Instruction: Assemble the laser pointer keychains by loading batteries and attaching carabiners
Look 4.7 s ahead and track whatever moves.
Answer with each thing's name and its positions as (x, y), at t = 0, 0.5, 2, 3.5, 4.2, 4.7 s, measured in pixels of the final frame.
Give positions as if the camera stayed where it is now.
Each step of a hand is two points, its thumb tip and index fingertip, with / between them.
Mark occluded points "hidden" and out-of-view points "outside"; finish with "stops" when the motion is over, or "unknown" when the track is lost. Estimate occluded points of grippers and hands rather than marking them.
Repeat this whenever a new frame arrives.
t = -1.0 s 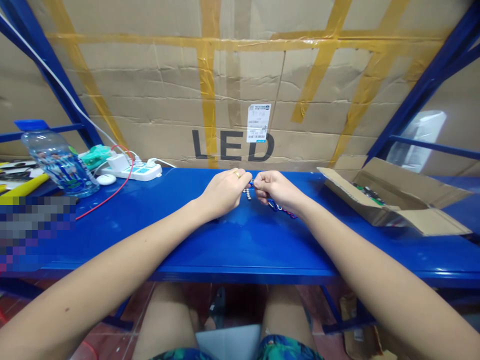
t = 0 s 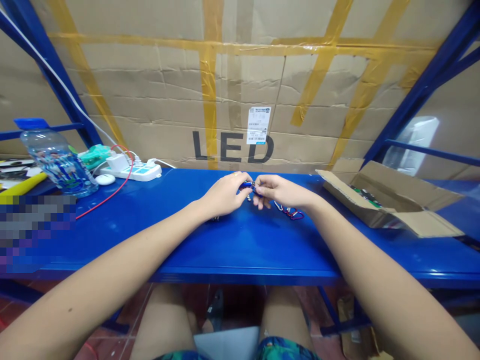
left hand: (248, 188)/(250, 187) (244, 186)/(245, 190) (247, 185)/(251, 187) (219, 151)/(242, 161) stops
right hand: (251, 189)/(257, 193) (252, 180)/(257, 182) (253, 187)/(249, 194) (255, 179)/(264, 189) stops

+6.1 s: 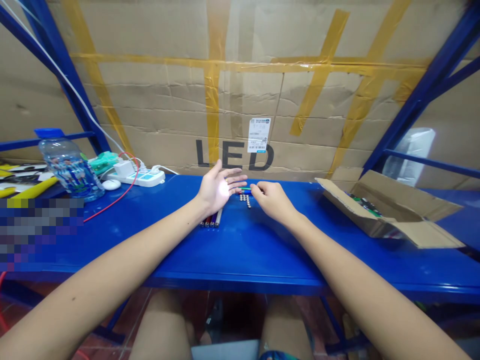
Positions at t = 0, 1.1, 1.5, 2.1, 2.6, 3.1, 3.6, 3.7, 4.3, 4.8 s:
blue laser pointer: (247, 188) (248, 187) (249, 187) (249, 187) (257, 180) (244, 185) stops
left hand: (222, 158)/(243, 168) (221, 158)/(242, 168) (220, 157)/(242, 169) (221, 157)/(242, 169) (225, 174)/(225, 181) (217, 187)/(217, 192) (218, 188)/(218, 193) (217, 188)/(217, 193) (217, 188)/(217, 193) (220, 199)/(222, 202)
right hand: (252, 186)/(262, 197) (252, 183)/(263, 198) (252, 181)/(263, 196) (251, 182)/(263, 196) (259, 177)/(259, 182) (248, 184)/(244, 185) (251, 186)/(244, 186) (250, 186)/(244, 187) (249, 187)/(243, 186) (251, 180)/(245, 183)

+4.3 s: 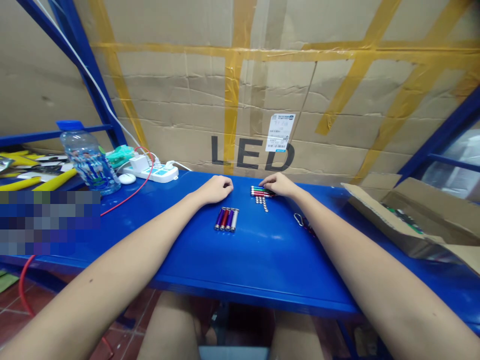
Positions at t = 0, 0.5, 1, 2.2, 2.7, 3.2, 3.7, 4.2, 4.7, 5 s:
silver laser pointer: (234, 219) (234, 219) (234, 218) (288, 196) (287, 199) (281, 203) (281, 205) (277, 207) stops
silver end cap: (233, 229) (233, 229) (233, 228) (261, 222) stops
button cell battery: (266, 210) (266, 210) (266, 210) (266, 210) (266, 210) (266, 210) (266, 210) (266, 210) (276, 204) (276, 205)
button cell battery: (265, 204) (265, 204) (265, 204) (265, 204) (261, 207) (257, 210) (257, 210) hidden hidden hidden
left hand: (232, 188)/(232, 193) (236, 200)/(238, 204) (236, 208)/(237, 210) (263, 212)/(268, 208) (261, 212)/(270, 214) (256, 205)/(266, 206) (258, 205)/(258, 206) (261, 203)/(259, 204) (276, 207)/(278, 209) (276, 209)/(278, 213)
right hand: (266, 188)/(258, 187) (269, 181)/(262, 184) (248, 218)/(232, 220) (288, 200)/(283, 195) (287, 202)/(282, 198) (283, 208)/(281, 211) (282, 210)/(282, 212) (279, 215)/(271, 214) stops

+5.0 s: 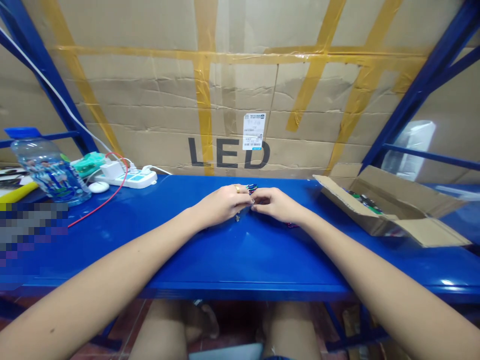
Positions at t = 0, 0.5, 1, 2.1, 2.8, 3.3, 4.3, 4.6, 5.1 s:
silver laser pointer: (253, 202) (256, 205) (255, 203) (255, 201) (254, 201) (255, 201) (252, 203) (247, 200) (233, 179)
button cell battery: (239, 212) (239, 212) (239, 212) (239, 212) (239, 212) (239, 212) (250, 199) hidden hidden
button cell battery: hidden hidden hidden (240, 207) (252, 198) hidden hidden hidden hidden
left hand: (251, 204)/(253, 208) (240, 203)/(244, 205) (249, 205)/(257, 205) (240, 205)/(242, 210) (253, 200)/(257, 202) (239, 207)/(245, 209) (248, 201)/(252, 203) (247, 199)/(247, 197) (234, 180)/(235, 178)
right hand: (253, 208)/(246, 207) (258, 207)/(249, 207) (258, 207)/(252, 208) (255, 207)/(250, 206) (254, 207)/(251, 207) (255, 207)/(250, 206) (252, 209)/(249, 209) (248, 205)/(244, 207) (237, 220)/(238, 221)

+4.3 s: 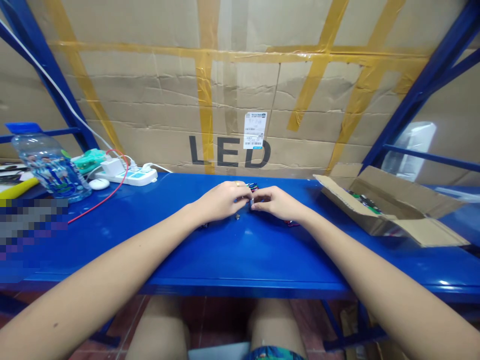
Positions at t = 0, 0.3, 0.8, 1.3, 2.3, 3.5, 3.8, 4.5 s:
silver laser pointer: (252, 201) (247, 198) (233, 178) (238, 186) (243, 192) (245, 192) stops
silver end cap: (238, 217) (238, 217) (237, 216) (249, 188) (250, 193) stops
left hand: (248, 199)/(252, 201) (246, 197)/(247, 196) (234, 178)/(236, 176) (241, 188)/(243, 186) (247, 190)/(247, 200) (249, 192)/(247, 198) (248, 197)/(247, 200) (248, 195)/(245, 203)
right hand: (251, 207)/(249, 207) (247, 203)/(244, 206) (237, 218)/(237, 219) (250, 192)/(252, 195) (249, 192)/(253, 194) (248, 193)/(254, 196) stops

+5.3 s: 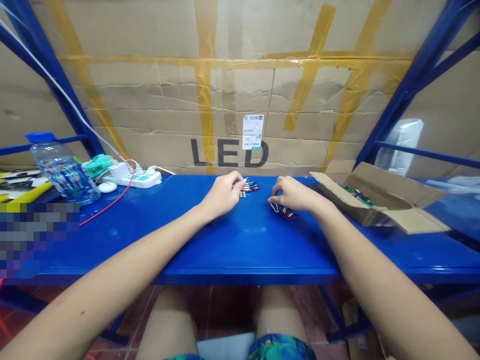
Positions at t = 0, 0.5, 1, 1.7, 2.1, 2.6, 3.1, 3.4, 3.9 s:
silver carabiner: (274, 206) (254, 202) (254, 185) stops
left hand: (244, 181)/(243, 187) (244, 181)/(243, 188) (247, 186)/(250, 187) (251, 188)/(255, 189) (252, 189)/(256, 189) (247, 191)/(244, 195) (250, 191)/(246, 195) (251, 187)/(249, 189) (249, 187)/(245, 192)
right hand: (268, 200)/(275, 201) (256, 204)/(258, 207) (255, 183)/(255, 182) (256, 177)/(258, 182) (255, 179)/(263, 185) (252, 180)/(258, 185) (255, 182)/(254, 187) (258, 181)/(257, 186) (257, 187)/(251, 186)

